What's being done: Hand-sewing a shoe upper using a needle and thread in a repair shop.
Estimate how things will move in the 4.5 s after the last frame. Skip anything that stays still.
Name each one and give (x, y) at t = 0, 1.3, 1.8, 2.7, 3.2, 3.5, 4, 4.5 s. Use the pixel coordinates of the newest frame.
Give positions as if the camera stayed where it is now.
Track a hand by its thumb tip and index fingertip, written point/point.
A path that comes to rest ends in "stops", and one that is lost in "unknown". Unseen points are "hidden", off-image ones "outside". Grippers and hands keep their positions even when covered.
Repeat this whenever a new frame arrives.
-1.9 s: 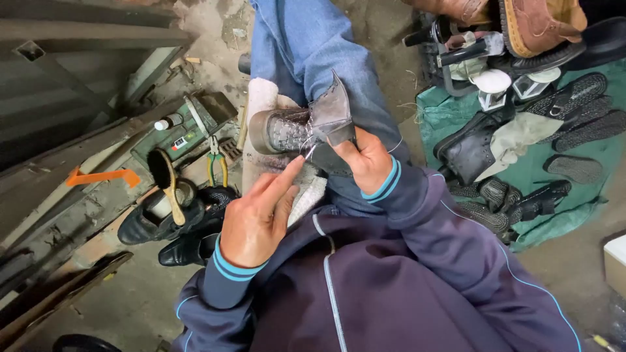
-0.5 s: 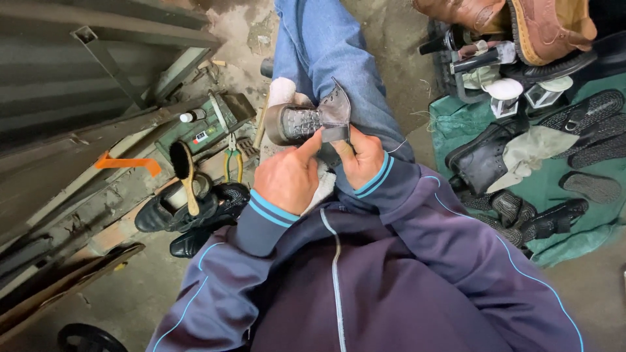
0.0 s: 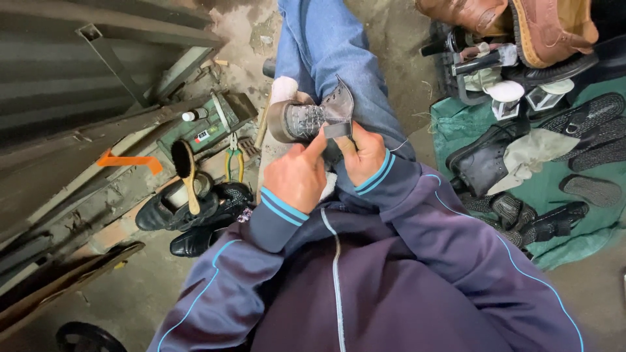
dark gray leather boot: (315, 119) (319, 124) (320, 127) stops
white sewing thread: (399, 147) (399, 147) (399, 147) (408, 143) (367, 131) (369, 131) (359, 150) (348, 130)
left hand: (312, 156)/(325, 127) (296, 154)/(303, 143) (286, 149)/(298, 144) (287, 147)/(297, 144) (284, 151)/(297, 145) (287, 149)/(300, 145) stops
right hand: (338, 130)/(331, 127) (350, 157)/(353, 164) (337, 152)/(328, 152) (377, 163)/(369, 160) (359, 141)/(358, 135) (374, 145)/(368, 141) (370, 156)/(365, 153) (358, 136)/(351, 128)

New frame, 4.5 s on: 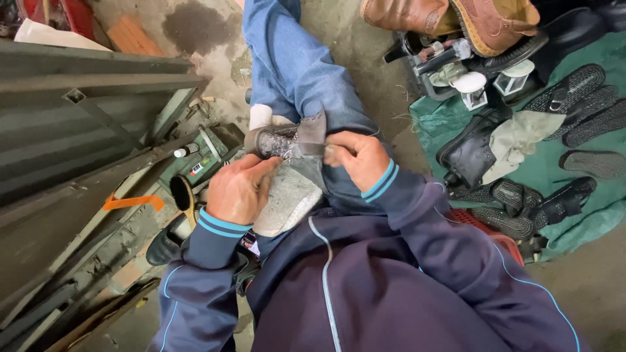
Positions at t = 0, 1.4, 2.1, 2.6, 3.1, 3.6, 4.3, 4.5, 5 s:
wooden-handled sewing awl: hidden hidden (220, 193) (258, 182) (279, 175) (284, 185) (287, 177) (291, 169) (259, 186)
white sewing thread: (319, 145) (357, 143) (268, 168) (352, 147) (290, 154) (289, 163) (336, 158) (352, 154) (294, 159)
left hand: (265, 173)/(276, 166) (288, 171)/(279, 167) (247, 189)/(214, 210) (272, 178)/(258, 190) (292, 166)/(286, 162) (291, 173)/(283, 204) (285, 165)/(279, 149) (288, 159)/(292, 151) (285, 179)/(286, 178)
right hand: (330, 149)/(322, 142) (324, 162)/(310, 157) (321, 156)/(313, 144) (388, 135)/(389, 129) (302, 143)/(303, 146) (293, 142)/(308, 164) (343, 151)/(350, 165) (375, 149)/(379, 158) (342, 153)/(334, 141)

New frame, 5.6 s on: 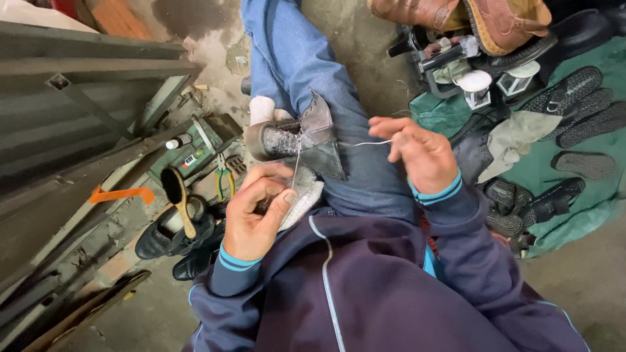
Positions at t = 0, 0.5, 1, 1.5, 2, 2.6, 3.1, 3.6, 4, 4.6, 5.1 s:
dark gray leather boot: (301, 140) (301, 141) (300, 139) (294, 135) (290, 115) (293, 118) (287, 125) (284, 124) (297, 128) stops
wooden-handled sewing awl: (264, 202) (277, 187) (262, 187) (261, 186) (262, 172) (289, 138) (290, 137) (290, 139) (290, 141) stops
white sewing thread: (362, 144) (357, 136) (357, 135) (292, 152) (290, 125) (290, 125) (318, 130) (344, 135) (363, 139) (342, 139) (344, 144)
left hand: (290, 189)/(289, 198) (295, 173)/(295, 188) (286, 173)/(285, 184) (283, 166)/(289, 176) (270, 166)/(270, 153) (275, 167)/(288, 141) (276, 166)/(292, 137) (278, 158)/(293, 134) (275, 164)/(293, 140) (284, 157)/(286, 145) (282, 157)/(286, 149)
right hand: (397, 133)/(391, 155) (405, 82)/(399, 104) (385, 93)/(376, 100) (315, 134)/(308, 124) (307, 119)/(305, 116) (304, 129)/(303, 123) (303, 134)/(302, 131) (302, 133)/(302, 135) (403, 114)/(409, 108) (353, 137)/(344, 134) (350, 143)/(349, 146)

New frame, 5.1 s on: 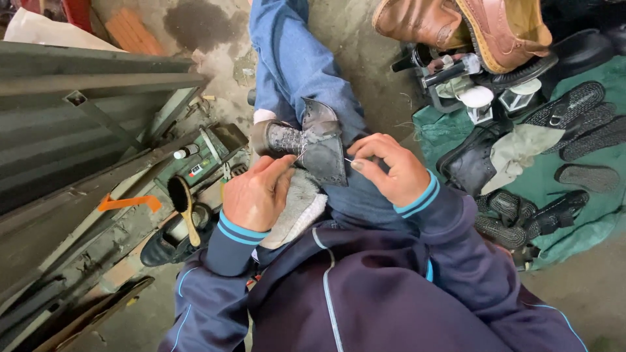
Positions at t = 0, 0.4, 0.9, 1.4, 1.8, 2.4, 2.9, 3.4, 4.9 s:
wooden-handled sewing awl: (296, 160) (298, 159) (296, 158) (289, 166) (292, 168) (290, 171) (279, 219) (274, 210) (264, 195)
white sewing thread: (349, 161) (348, 149) (301, 150) (296, 161) (296, 164) (294, 166) (295, 184) (360, 159) (367, 155)
left hand: (288, 172)/(293, 163) (289, 170)/(292, 162) (287, 167)/(291, 161) (276, 172)/(281, 168) (299, 167)/(285, 175) (280, 187)/(280, 188) (276, 230)/(289, 222) (290, 202)/(296, 210) (282, 192)/(285, 191)
right hand: (355, 159)/(354, 162) (357, 141)/(354, 139) (315, 149)/(313, 142) (318, 161)/(311, 147) (327, 156)/(312, 152) (307, 167)/(315, 154) (313, 162)/(320, 151) (388, 157)/(382, 160) (403, 152)/(400, 151)

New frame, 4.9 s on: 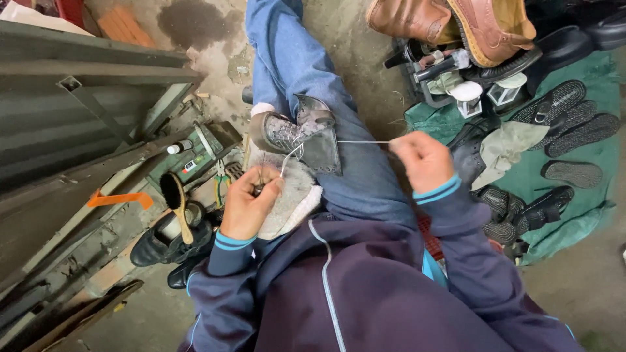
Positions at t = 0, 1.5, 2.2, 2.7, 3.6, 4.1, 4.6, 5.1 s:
dark gray leather boot: (302, 136) (303, 133) (304, 133) (306, 133) (301, 131) (306, 132) (291, 149) (312, 240)
wooden-handled sewing awl: (258, 183) (254, 160) (281, 164) (280, 165) (304, 162) (303, 163) (241, 191) (238, 251)
white sewing thread: (360, 142) (351, 160) (361, 157) (301, 151) (354, 146) (370, 148) (432, 194) (432, 194)
left hand: (277, 180)/(279, 179) (264, 145)/(258, 153) (294, 148)/(288, 144) (301, 161)/(304, 163) (307, 165)/(305, 173) (306, 167)/(303, 172) (267, 181)/(241, 162) (290, 258)/(255, 212)
right hand: (395, 141)/(392, 140) (368, 167)/(376, 176) (394, 164)/(399, 153) (348, 155)/(339, 142) (412, 119)/(408, 134) (407, 132)/(414, 142) (308, 142)/(307, 143) (335, 226)/(328, 228)

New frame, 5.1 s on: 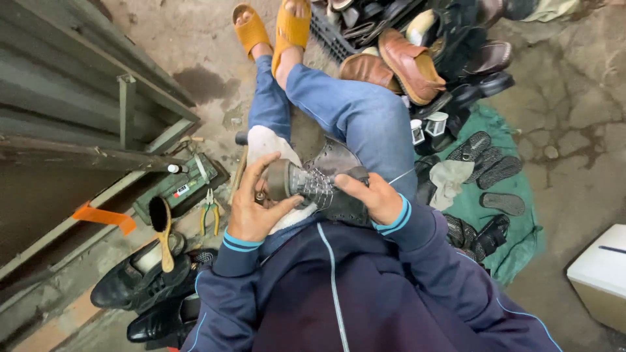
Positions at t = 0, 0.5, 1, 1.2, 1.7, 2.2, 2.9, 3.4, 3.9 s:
dark gray leather boot: (321, 186) (342, 205) (348, 189) (344, 181) (300, 152) (295, 141) (307, 154) (312, 150) (311, 139)
wooden-handled sewing awl: (260, 193) (274, 207) (279, 182) (280, 169) (241, 147) (231, 149) (254, 162) (260, 148) (258, 143)
left hand: (304, 199)/(278, 155) (318, 225)/(289, 177) (316, 178)/(293, 140) (315, 163)/(295, 133) (261, 134)/(256, 123) (246, 144)/(229, 128) (272, 151)/(250, 130) (277, 140)/(262, 121) (272, 139)/(263, 118)
right hand: (338, 174)/(330, 184) (377, 175)/(361, 189) (365, 182)/(355, 176) (369, 169)/(353, 169) (328, 131)/(315, 136) (316, 136)/(309, 134) (324, 144)/(320, 140) (335, 140)/(326, 140) (335, 125)/(327, 127)

